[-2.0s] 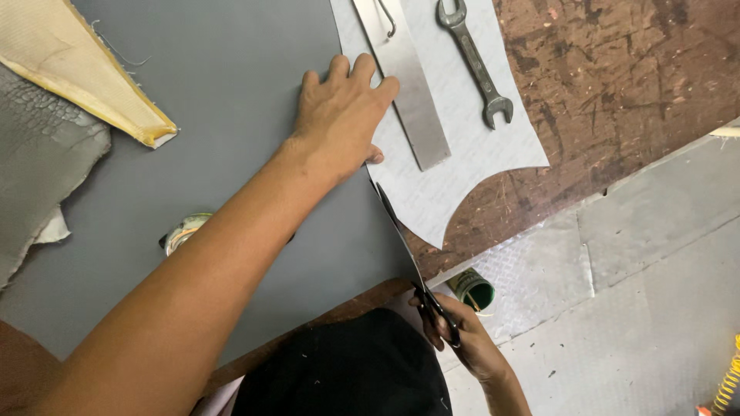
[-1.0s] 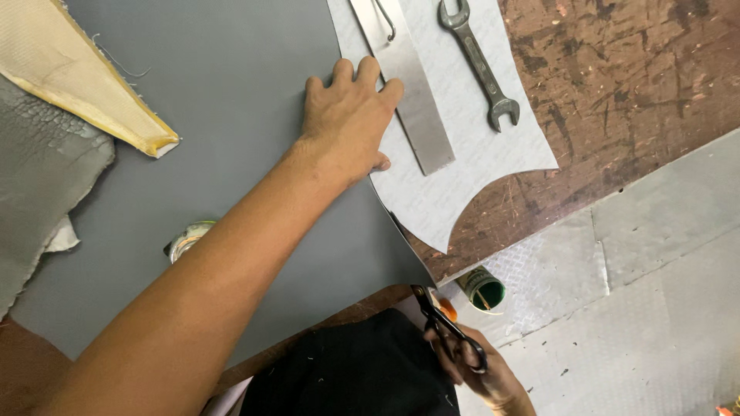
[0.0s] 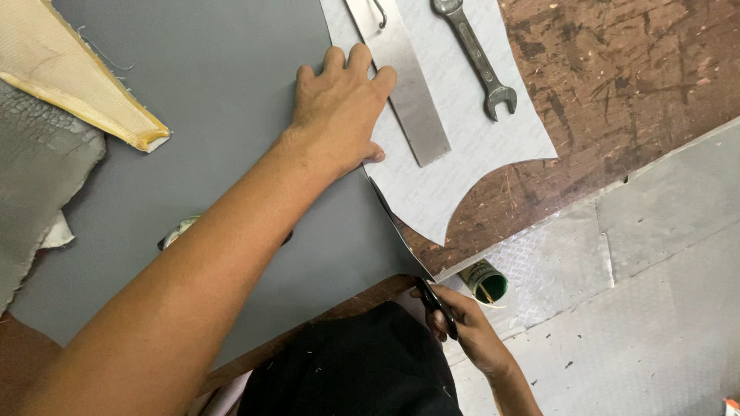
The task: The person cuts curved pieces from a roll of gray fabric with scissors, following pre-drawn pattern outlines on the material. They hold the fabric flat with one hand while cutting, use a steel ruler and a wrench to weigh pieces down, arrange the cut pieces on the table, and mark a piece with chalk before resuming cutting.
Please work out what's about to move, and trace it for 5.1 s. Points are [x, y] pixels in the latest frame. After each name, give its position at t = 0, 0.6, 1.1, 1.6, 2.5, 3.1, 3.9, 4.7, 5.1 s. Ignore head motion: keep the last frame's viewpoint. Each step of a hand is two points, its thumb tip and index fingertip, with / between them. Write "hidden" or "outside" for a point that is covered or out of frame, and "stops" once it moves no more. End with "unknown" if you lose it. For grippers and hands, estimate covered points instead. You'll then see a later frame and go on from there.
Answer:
black tailor scissors: [423, 284] [420, 292] [415, 284] [398, 258] [377, 220] [370, 194] [370, 171] [366, 124] [367, 111]
left hand: [383, 157]/[386, 83] [378, 161]/[380, 89] [354, 115]/[369, 82] [350, 89]/[364, 50] [342, 34]/[332, 5] outside outside outside outside
right hand: [432, 312]/[415, 292] [431, 321]/[410, 307] [415, 302]/[401, 289] [405, 293]/[394, 276] [383, 267]/[368, 252] [377, 239]/[365, 227] [383, 215]/[368, 206] [383, 179]/[371, 175] [388, 169]/[376, 160]

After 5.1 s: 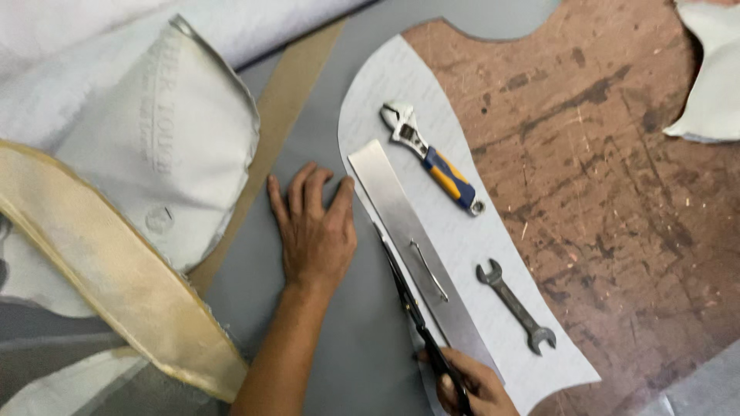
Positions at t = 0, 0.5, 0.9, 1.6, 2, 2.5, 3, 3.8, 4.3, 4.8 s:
black tailor scissors: [415, 314] [413, 296] [408, 280] [393, 264] [380, 257] [363, 245] [342, 230] [329, 220] [369, 252] [597, 331]
left hand: [347, 206]/[348, 181] [346, 207]/[348, 181] [333, 204]/[340, 180] [331, 193]/[311, 168] [332, 193]/[313, 168] [324, 192]/[313, 168] [307, 188]/[305, 173] [301, 187]/[301, 174] [316, 191]/[299, 163] [343, 217]/[328, 185]
right hand: [441, 378]/[425, 359] [438, 356]/[420, 341] [431, 337]/[414, 325] [412, 321]/[398, 309] [389, 308]/[377, 300] [370, 297]/[357, 289] [340, 279]/[329, 274] [317, 267]/[308, 257] [368, 308]/[358, 295] [580, 371]/[573, 356]

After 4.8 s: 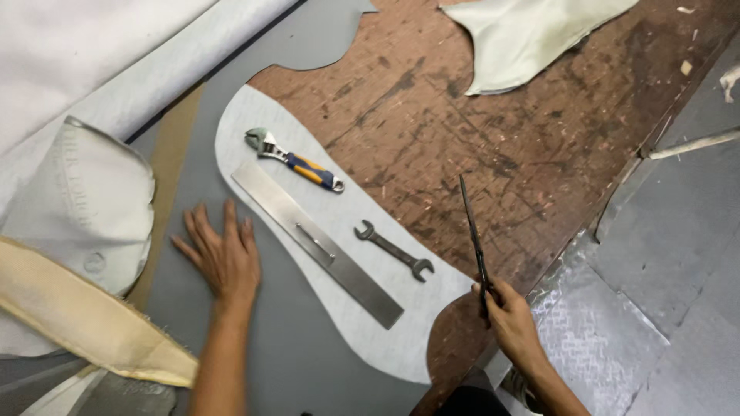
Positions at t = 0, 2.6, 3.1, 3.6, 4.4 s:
black tailor scissors: [479, 254] [471, 162] stops
adjustable wrench with blue and yellow handle: [294, 161] [294, 161] [294, 161] [294, 161] [282, 320]
left hand: [249, 225]/[232, 205] [389, 285]/[365, 274] [438, 333]/[409, 325] [318, 175]/[277, 181] [327, 313]/[291, 324]

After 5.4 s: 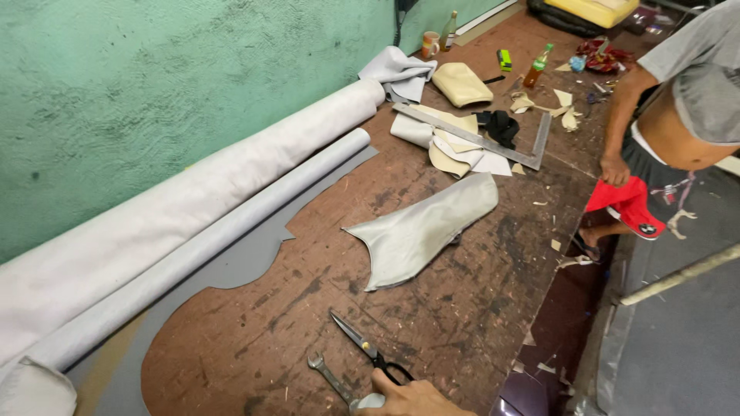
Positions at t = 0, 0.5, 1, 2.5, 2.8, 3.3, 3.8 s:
adjustable wrench with blue and yellow handle: hidden hidden hidden outside outside [310, 411] [310, 411]
long curved white fabric panel: [370, 403] [405, 186] [413, 64] hidden hidden hidden hidden
right hand: outside/[354, 412] [431, 143]/[423, 138] [404, 151]/[400, 149] outside outside/[259, 399] outside outside/[238, 399]

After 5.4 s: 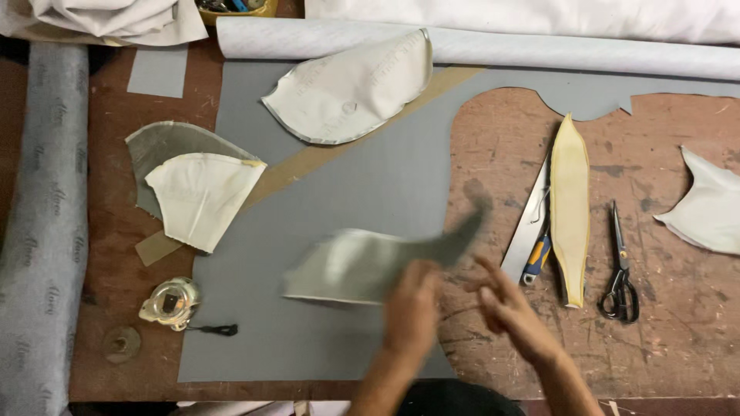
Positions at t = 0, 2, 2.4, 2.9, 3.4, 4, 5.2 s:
long gray-green leather piece: [382, 266] [600, 201] stops
rounded gray leather piece with cracked patch: [194, 183] [236, 194] [304, 290] [306, 306] [302, 308] [307, 288] [376, 244]
left hand: [430, 287]/[432, 274] [271, 229]/[251, 195] [314, 321]/[314, 279] [307, 340]/[287, 295] [336, 350]/[324, 298] [348, 351]/[363, 292] [368, 296]/[372, 246]
right hand: [482, 292]/[478, 261] [382, 307]/[394, 285] [421, 310]/[420, 305] [428, 319]/[441, 317] [444, 317]/[451, 301] [424, 348]/[426, 344] [383, 365]/[411, 314]

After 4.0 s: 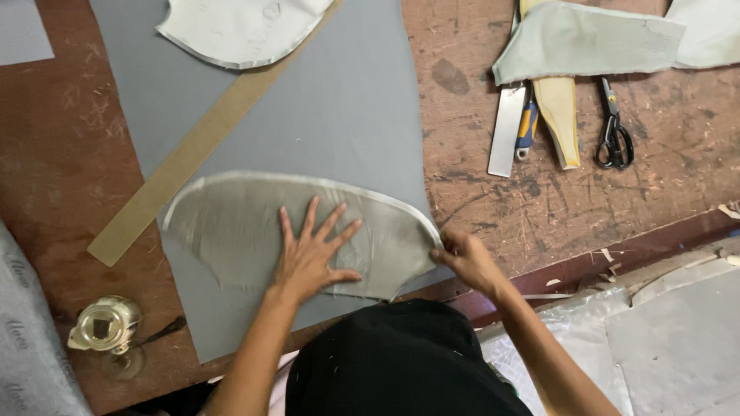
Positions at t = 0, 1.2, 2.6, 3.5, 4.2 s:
rounded gray leather piece with cracked patch: [298, 235] [357, 166] [353, 154] [357, 167] [358, 168]
rounded pale leather piece with printed back: [243, 30] [243, 30] [243, 30] [243, 30] outside
left hand: [360, 281]/[357, 221] [363, 223]/[352, 171] [382, 292]/[394, 231] [340, 220]/[325, 176] [206, 6]/[206, 1]
right hand: [433, 256]/[434, 251] [398, 283]/[412, 227] [393, 283]/[416, 219] [397, 283]/[420, 222] [432, 244]/[457, 216]

